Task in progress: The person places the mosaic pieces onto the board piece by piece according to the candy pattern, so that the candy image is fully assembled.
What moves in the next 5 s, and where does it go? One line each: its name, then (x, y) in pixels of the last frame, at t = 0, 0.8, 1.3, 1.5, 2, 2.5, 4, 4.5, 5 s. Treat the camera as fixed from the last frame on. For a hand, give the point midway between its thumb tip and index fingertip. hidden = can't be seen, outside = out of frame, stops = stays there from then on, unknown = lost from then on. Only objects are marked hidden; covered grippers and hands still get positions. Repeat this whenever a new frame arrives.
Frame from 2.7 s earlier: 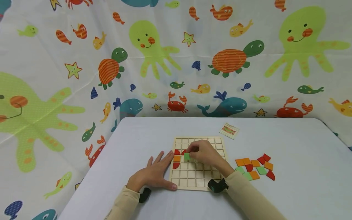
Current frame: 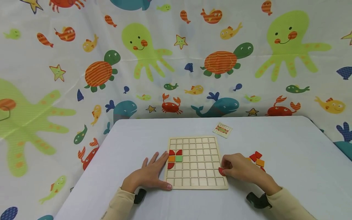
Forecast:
red quarter-circle tile: (222, 172) (206, 169) (193, 168) (189, 167) (179, 166) stops
right hand: (218, 173) (203, 169) (191, 167) (187, 166) (177, 164) (175, 165) (226, 141) (235, 147) (228, 161)

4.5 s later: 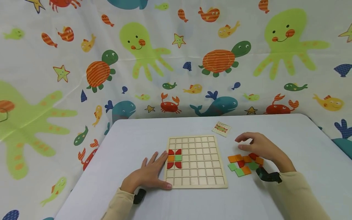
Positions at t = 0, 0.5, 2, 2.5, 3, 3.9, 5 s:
orange square tile: (232, 159) (232, 158) (193, 139) (185, 145) (185, 151) stops
right hand: (234, 146) (227, 160) (191, 139) (183, 144) (182, 150) (191, 146) (226, 167)

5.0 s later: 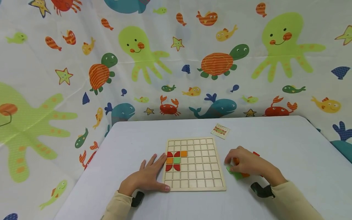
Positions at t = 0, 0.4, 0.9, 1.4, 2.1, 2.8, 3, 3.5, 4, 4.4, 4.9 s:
green square tile: (230, 169) (229, 167) (229, 167) (228, 166) (220, 160) (205, 153) (201, 151) (192, 147) (184, 149) (183, 155) (184, 159)
right hand: (224, 169) (223, 172) (223, 170) (222, 165) (217, 158) (203, 150) (199, 149) (190, 146) (182, 148) (182, 153) (182, 157)

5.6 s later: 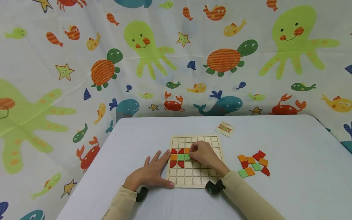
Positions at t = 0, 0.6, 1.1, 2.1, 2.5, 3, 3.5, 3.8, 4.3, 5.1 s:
orange square tile: (242, 158) (242, 158) (242, 158) (242, 158) (242, 158) (242, 158) (238, 159) (231, 157) (219, 156) (203, 157)
right hand: (187, 155) (187, 156) (193, 155) (231, 154) (237, 158) (238, 160) (233, 159) (227, 156) (216, 154) (201, 156)

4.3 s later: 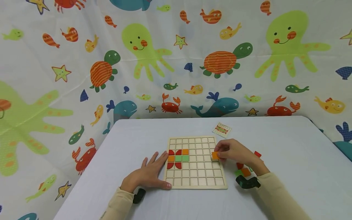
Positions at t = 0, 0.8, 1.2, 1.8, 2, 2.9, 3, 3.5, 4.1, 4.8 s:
orange square tile: (215, 156) (200, 157) (192, 161) (186, 164) stops
right hand: (213, 155) (198, 157) (190, 160) (185, 162) (184, 163) (183, 164) (183, 163) (193, 158) (221, 154) (241, 158)

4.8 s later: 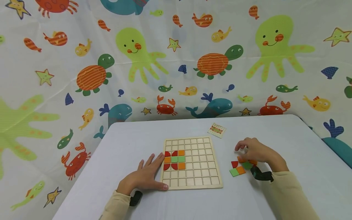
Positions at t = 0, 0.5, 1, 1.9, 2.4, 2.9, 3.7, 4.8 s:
orange square tile: (241, 159) (240, 158) (240, 158) (230, 152) (220, 151) (210, 148) (198, 142) (188, 148)
right hand: (235, 157) (237, 159) (237, 160) (227, 152) (217, 150) (208, 147) (196, 141) (186, 147)

